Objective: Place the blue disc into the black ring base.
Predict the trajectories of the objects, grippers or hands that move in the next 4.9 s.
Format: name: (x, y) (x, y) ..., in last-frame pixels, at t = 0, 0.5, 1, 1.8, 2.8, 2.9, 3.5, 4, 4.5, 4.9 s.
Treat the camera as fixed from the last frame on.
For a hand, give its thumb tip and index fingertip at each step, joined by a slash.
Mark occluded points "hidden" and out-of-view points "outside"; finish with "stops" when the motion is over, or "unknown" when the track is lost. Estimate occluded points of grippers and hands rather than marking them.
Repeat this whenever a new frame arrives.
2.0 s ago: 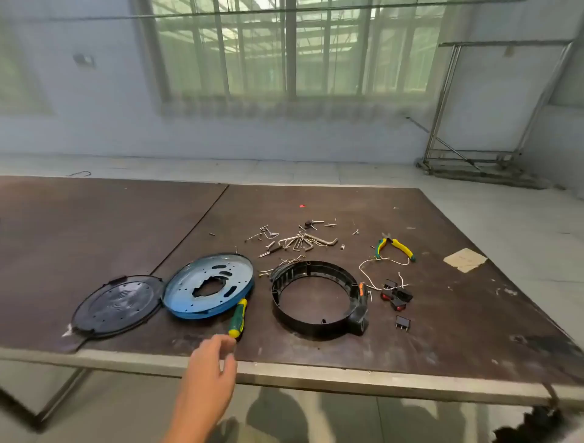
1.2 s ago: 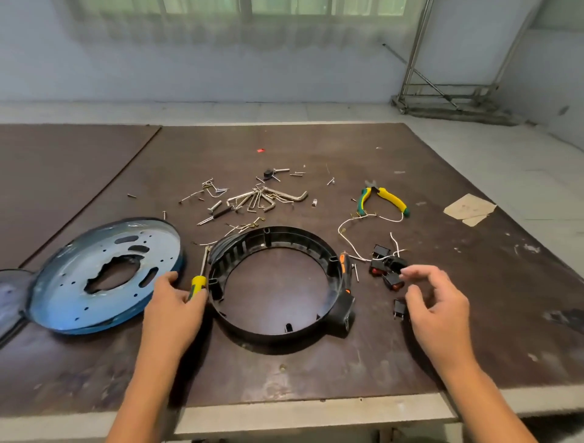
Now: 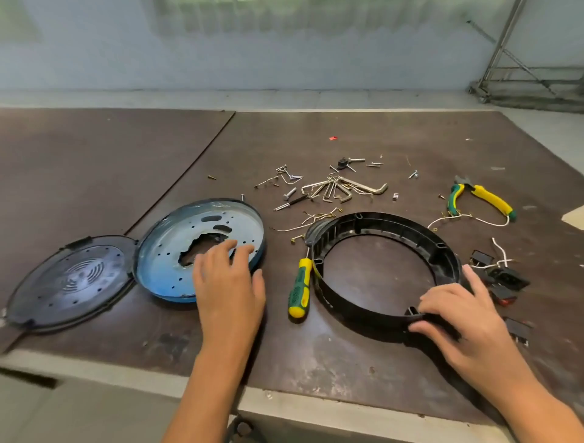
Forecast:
blue metal disc: (200, 248) (204, 236) (352, 207) (296, 172) (332, 198) (325, 193) (286, 171) (384, 215) (383, 209) (354, 222)
black ring base: (385, 270) (384, 272) (394, 283) (397, 258) (505, 198) (513, 194) (416, 260) (408, 274) (400, 273) (394, 275)
left hand: (255, 275)/(247, 253) (245, 266)/(242, 251) (342, 276)/(355, 270) (292, 234)/(297, 232) (331, 255)/(336, 242) (326, 253)/(328, 239) (294, 241)/(289, 232) (384, 285)/(397, 271) (365, 288)/(380, 287) (352, 283)/(367, 277)
right hand: (411, 319)/(416, 315) (409, 326)/(413, 323) (440, 302)/(433, 279) (433, 310)/(438, 303) (572, 271)/(528, 266) (565, 276)/(527, 262) (432, 318)/(452, 305) (405, 329)/(422, 316) (407, 333)/(406, 312) (417, 321)/(408, 310)

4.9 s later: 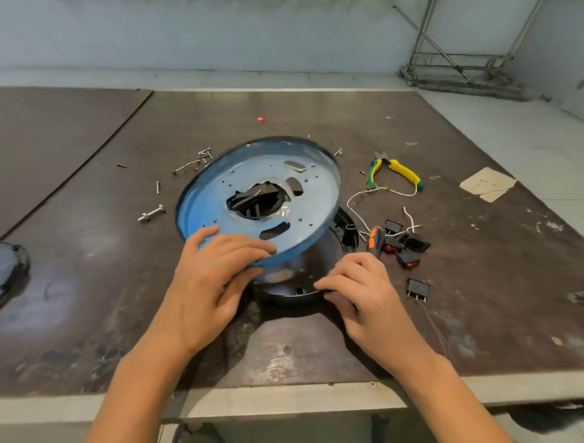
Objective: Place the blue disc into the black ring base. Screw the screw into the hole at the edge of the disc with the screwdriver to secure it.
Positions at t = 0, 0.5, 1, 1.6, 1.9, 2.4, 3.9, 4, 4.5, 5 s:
blue metal disc: (259, 201) (278, 234) (281, 239) (292, 208) (294, 215) (294, 229) stops
black and orange screwdriver: (375, 244) (375, 244) (375, 244) (375, 244) (375, 244) (375, 244) (383, 255) (381, 256) (457, 236) (394, 241)
left hand: (255, 264)/(272, 257) (251, 292)/(273, 286) (296, 318)/(299, 297) (287, 305)/(299, 288) (300, 296)/(301, 289) (296, 288)/(300, 284) (305, 300)/(300, 295) (305, 301)/(301, 295) (305, 303)/(301, 297) (306, 301)/(301, 292)
right hand: (330, 294)/(320, 284) (340, 278)/(351, 254) (330, 289)/(322, 279) (343, 279)/(329, 278) (345, 277)/(330, 272) (366, 263)/(376, 224) (366, 269)/(369, 256) (372, 268)/(374, 261) (454, 240)/(455, 224) (383, 252)/(396, 250)

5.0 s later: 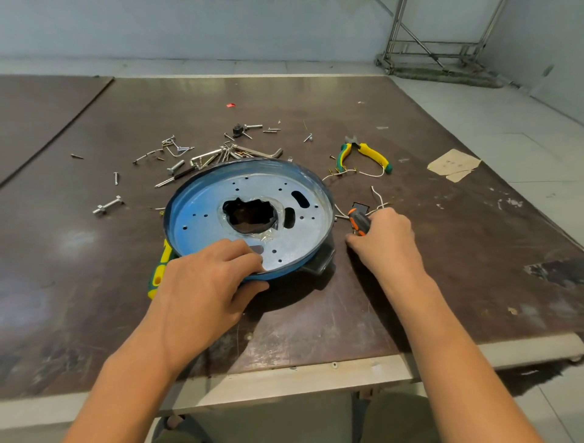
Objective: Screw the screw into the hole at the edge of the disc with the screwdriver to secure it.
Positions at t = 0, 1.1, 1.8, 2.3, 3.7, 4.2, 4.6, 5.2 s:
black and orange screwdriver: (360, 223) (293, 237) (291, 254) (297, 262) (299, 273) (293, 271) (289, 268) (289, 245)
right hand: (349, 234)/(363, 232) (264, 250)/(278, 250) (268, 258)/(280, 269) (267, 267)/(272, 271) (274, 273)/(281, 277) (266, 278)/(256, 263) (259, 271)/(264, 279) (254, 253)/(275, 270)

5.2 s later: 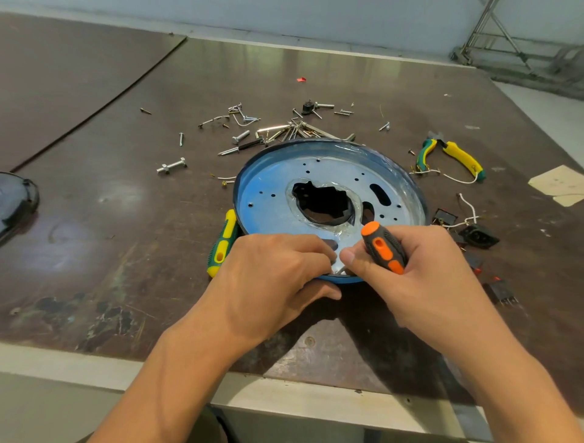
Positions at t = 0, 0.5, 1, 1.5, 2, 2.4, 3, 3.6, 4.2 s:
blue metal disc: (329, 208) (331, 197) (327, 202) (333, 201) (341, 201) (345, 203) (347, 194) (347, 198) (342, 212)
black and orange screwdriver: (384, 248) (384, 247) (391, 242) (399, 246) (405, 249) (409, 255) (403, 260) (392, 267) (387, 282)
left hand: (341, 292)/(328, 279) (340, 280)/(327, 274) (331, 258)/(323, 246) (326, 246)/(330, 230) (309, 242)/(326, 229) (309, 245)/(326, 234) (306, 242)/(319, 233) (301, 248)/(314, 240) (307, 275)/(315, 263)
right hand: (342, 250)/(361, 274) (340, 251)/(370, 276) (343, 243)/(359, 267) (362, 253)/(363, 248) (362, 249)/(359, 240) (368, 254)/(363, 244) (368, 253)/(359, 244) (363, 263)/(351, 253) (355, 276)/(344, 262)

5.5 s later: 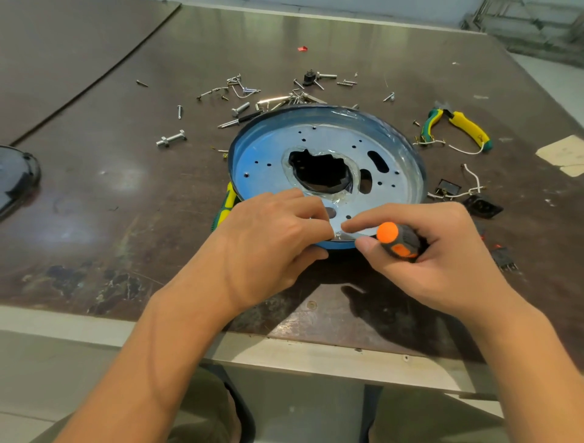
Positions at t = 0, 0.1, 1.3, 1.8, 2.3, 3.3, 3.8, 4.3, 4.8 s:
black and orange screwdriver: (400, 240) (400, 227) (352, 202) (352, 201) (350, 206) (358, 204) (354, 208) (353, 205) (349, 211)
left hand: (321, 251)/(322, 243) (319, 252)/(324, 242) (325, 254)/(312, 236) (334, 245)/(315, 234) (335, 247)/(316, 237) (340, 244)/(321, 235) (342, 242)/(320, 236) (340, 247)/(311, 233) (340, 245)/(320, 236)
right hand: (360, 238)/(350, 231) (361, 227)/(350, 220) (326, 230)/(335, 232) (329, 225)/(342, 229) (330, 228)/(346, 235) (338, 233)/(355, 236) (334, 232)/(371, 233) (335, 238)/(357, 237) (324, 236)/(359, 238)

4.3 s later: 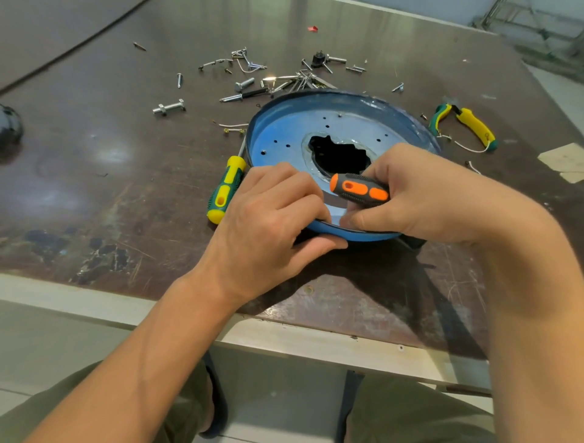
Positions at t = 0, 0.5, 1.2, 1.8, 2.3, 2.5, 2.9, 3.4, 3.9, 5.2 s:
black and orange screwdriver: (361, 189) (356, 195) (361, 192) (388, 156) (419, 113) (394, 134) (399, 135) (408, 126) (399, 140) (390, 146)
left hand: (343, 231)/(314, 216) (344, 230)/(323, 219) (346, 232)/(323, 221) (348, 233)/(327, 219) (350, 233)/(339, 221) stops
right hand: (340, 222)/(361, 223) (328, 219)/(364, 224) (335, 222)/(348, 218) (348, 182)/(379, 190) (446, 62)/(402, 75) (418, 91)/(379, 82) (421, 98)/(389, 82) (430, 99)/(404, 75) (424, 107)/(396, 87) (389, 91)/(361, 71)

